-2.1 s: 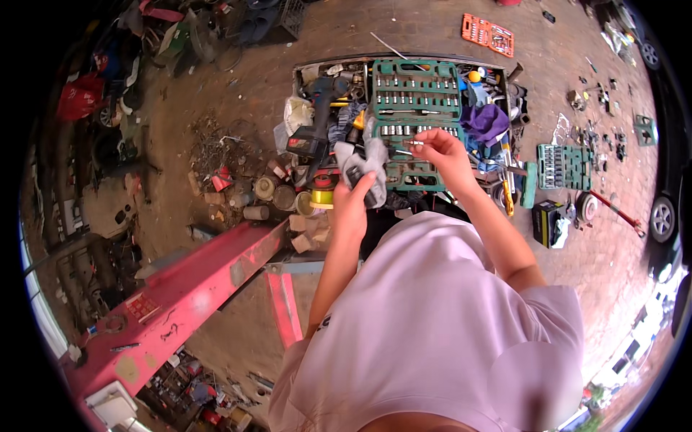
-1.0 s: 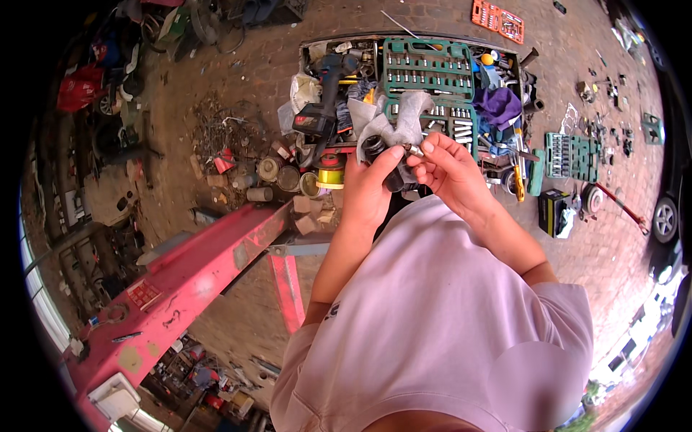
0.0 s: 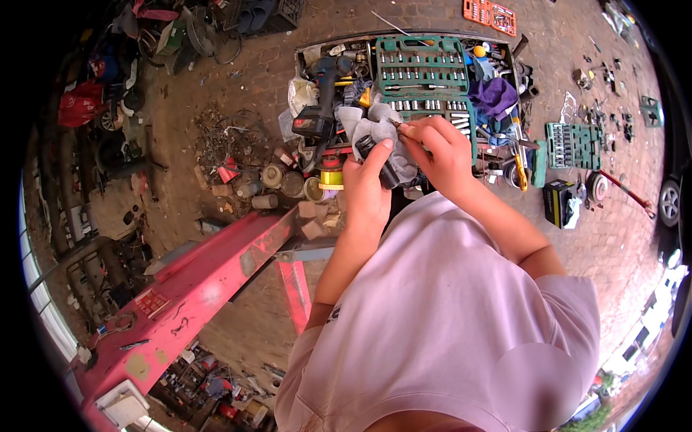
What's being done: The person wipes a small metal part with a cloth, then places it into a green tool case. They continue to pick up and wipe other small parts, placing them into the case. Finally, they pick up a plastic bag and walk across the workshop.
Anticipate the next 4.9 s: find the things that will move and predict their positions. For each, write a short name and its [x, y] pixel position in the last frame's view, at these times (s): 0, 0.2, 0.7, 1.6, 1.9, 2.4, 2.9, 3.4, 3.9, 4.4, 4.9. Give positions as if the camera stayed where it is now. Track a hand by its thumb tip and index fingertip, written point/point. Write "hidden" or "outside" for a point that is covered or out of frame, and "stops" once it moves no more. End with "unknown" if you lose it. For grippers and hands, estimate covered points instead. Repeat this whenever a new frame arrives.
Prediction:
grey cloth with black part: [376, 144] [370, 138] [375, 133] [380, 152] [379, 147] [354, 169] [352, 169] [355, 162] [360, 157] [359, 163] [369, 153]
small chrome bit socket: [398, 125] [393, 125] [402, 140] [394, 161] [395, 148] [452, 76] hidden hidden hidden hidden hidden
left hand: [387, 142]/[384, 129] [383, 143]/[378, 127] [393, 144]/[387, 130] [395, 167]/[390, 161] [393, 156]/[379, 146] [368, 175]/[359, 169] [364, 177]/[357, 171] [367, 170]/[360, 165] [373, 167]/[365, 160] [373, 172]/[365, 167] [384, 165]/[375, 159]
right hand: [409, 138]/[409, 132] [403, 138]/[405, 131] [410, 148]/[412, 138] [403, 167]/[401, 160] [400, 150]/[401, 149] [450, 71]/[455, 72] [445, 75]/[472, 64] [448, 77]/[470, 63] [438, 124]/[433, 118] [430, 117]/[427, 111] [435, 114]/[428, 119]

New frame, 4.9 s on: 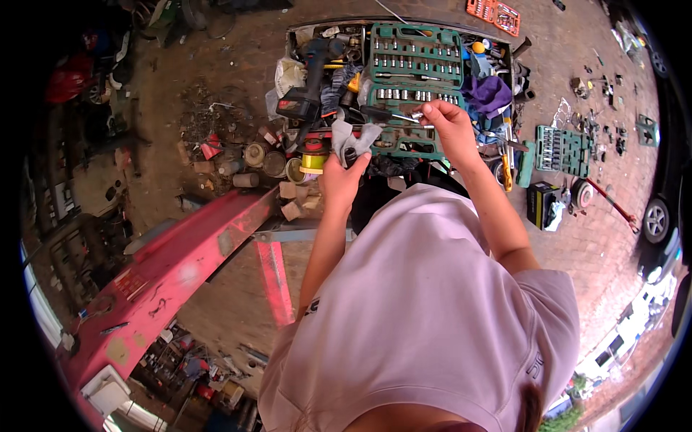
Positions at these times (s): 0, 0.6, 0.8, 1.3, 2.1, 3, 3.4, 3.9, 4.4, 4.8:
grey cloth with black part: [353, 140] [374, 144] [372, 146] [364, 151] [353, 157] [354, 153] [357, 153] [370, 150] [361, 150] [358, 156]
short chrome socket: [417, 114] [400, 134] [389, 149] [382, 147] [440, 96] hidden hidden hidden hidden hidden
short chrome socket: hidden hidden hidden hidden hidden [438, 103] [428, 108] [381, 150] hidden hidden
left hand: [367, 154]/[359, 146] [387, 157]/[381, 147] [385, 158]/[380, 148] [375, 158]/[371, 147] [360, 160]/[355, 152] [361, 156]/[356, 149] [364, 157]/[361, 150] [378, 150]/[374, 145] [363, 149]/[361, 140] [361, 155]/[357, 145]
right hand: [425, 107]/[417, 111] [401, 133]/[411, 144] [391, 151]/[398, 151] [390, 151]/[386, 144] [438, 93]/[441, 92] [439, 102]/[438, 96] [434, 107]/[429, 105] [388, 149]/[384, 145] [423, 125]/[424, 114] [428, 111]/[431, 107]

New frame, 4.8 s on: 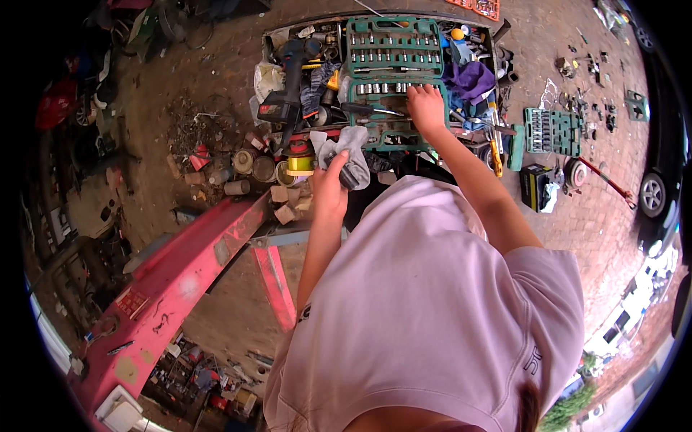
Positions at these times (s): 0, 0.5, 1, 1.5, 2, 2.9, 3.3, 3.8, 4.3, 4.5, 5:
grey cloth with black part: [343, 154] [339, 155] [331, 161] [325, 164] [321, 169] [324, 155] [333, 154] [340, 151] [338, 156] [337, 155] [346, 134]
long chrome socket: hidden hidden hidden hidden hidden [440, 130] [440, 130] [440, 130] [433, 126] [435, 124] [361, 131]
left hand: [345, 153]/[341, 143] [339, 155]/[336, 145] [333, 159]/[329, 150] [323, 162]/[317, 152] [319, 168]/[314, 159] [325, 153]/[322, 145] [336, 153]/[332, 144] [343, 151]/[338, 144] [341, 155]/[339, 146] [340, 153]/[337, 143] [340, 131]/[348, 121]
right hand: [411, 102]/[414, 97] [410, 101]/[412, 97] [411, 104]/[413, 100] [394, 69]/[399, 68] [381, 43]/[390, 39] [429, 83]/[431, 79] [459, 113]/[460, 113] [438, 139]/[446, 123] [437, 133]/[445, 123] [432, 126]/[441, 119] [375, 137]/[370, 124]

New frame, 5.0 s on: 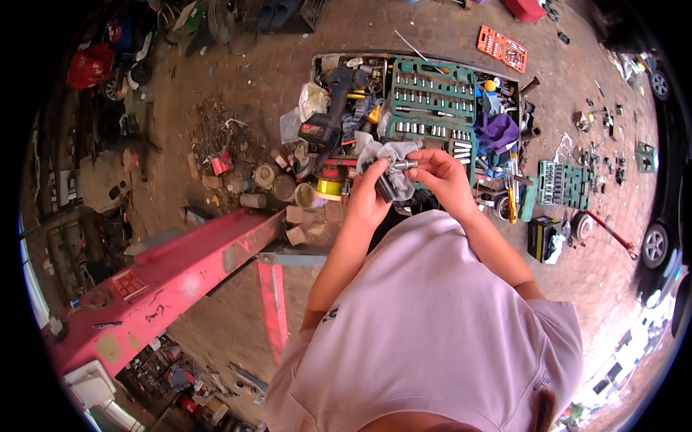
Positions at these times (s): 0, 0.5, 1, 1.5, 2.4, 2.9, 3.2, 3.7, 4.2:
grey cloth with black part: [387, 166] [379, 169] [382, 174] [361, 174] [364, 181] [361, 184] [361, 184] [367, 179] [367, 180]
long chrome socket: [404, 165] [399, 171] [405, 184] [471, 179] [461, 168] stops
long chrome socket: hidden hidden [461, 160] [461, 160] [461, 160] [461, 158] [462, 156] [466, 159] [480, 156]
left hand: [382, 162]/[390, 154] [374, 168]/[378, 152] [388, 177]/[384, 164] [367, 173]/[362, 164] [370, 180]/[366, 171] [367, 184]/[361, 173] [366, 184]/[361, 174] [374, 179]/[369, 168] [376, 179]/[370, 169]
right hand: [414, 173]/[411, 160] [410, 179]/[407, 163] [410, 193]/[411, 183] [471, 186]/[474, 179] [463, 175]/[468, 168] [459, 169]/[459, 158] [462, 161]/[464, 152] [480, 156]/[471, 149] [484, 154]/[483, 149]

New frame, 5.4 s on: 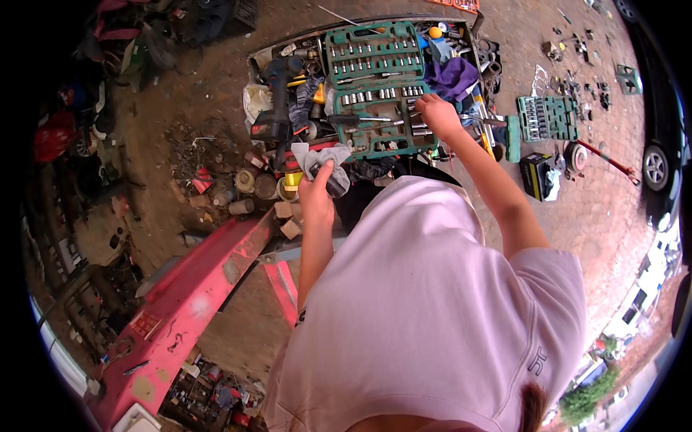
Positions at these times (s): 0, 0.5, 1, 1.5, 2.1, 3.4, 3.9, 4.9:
long chrome socket: hidden hidden hidden [411, 100] [384, 116] [411, 94] [431, 101] [418, 104]
right hand: [425, 112]/[423, 109] [444, 104]/[447, 99] [424, 107]/[423, 105] [410, 105]/[412, 101] [385, 103]/[392, 111] [422, 85]/[411, 88] [430, 99]/[438, 97] [428, 105]/[430, 101]

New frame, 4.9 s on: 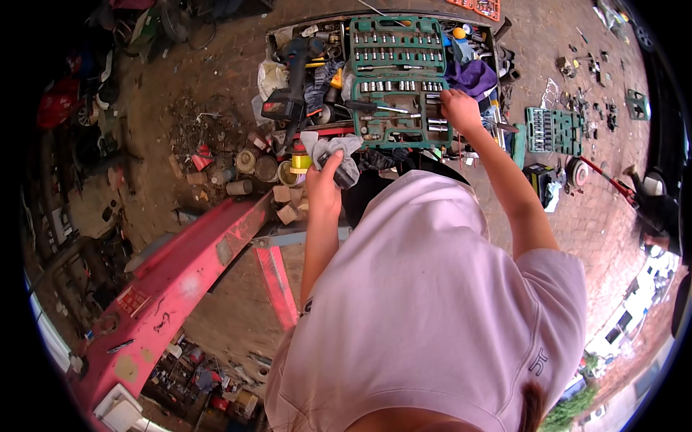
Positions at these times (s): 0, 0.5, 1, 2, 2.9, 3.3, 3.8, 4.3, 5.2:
grey cloth with black part: [332, 156] [329, 161] [327, 163] [348, 145] [264, 158] [204, 214] [253, 180] [261, 168] [267, 165]
black-handled screwdriver: [375, 107] [375, 107] [376, 105] [387, 141] [294, 159] [399, 108] [394, 107] [388, 107] [377, 101]
left hand: [339, 152]/[332, 143] [333, 159]/[325, 148] [331, 159]/[324, 150] [336, 132]/[348, 123] [249, 153]/[255, 147] [188, 213]/[192, 204] [232, 176]/[240, 165] [243, 165]/[253, 155] [248, 160]/[257, 151]
right hand: [445, 103]/[447, 99] [405, 109]/[406, 106] [395, 113]/[399, 110] [358, 133]/[353, 128] [326, 168]/[337, 164] [412, 119]/[423, 116] [405, 116]/[410, 105] [396, 114]/[397, 103] [374, 104]/[393, 106]

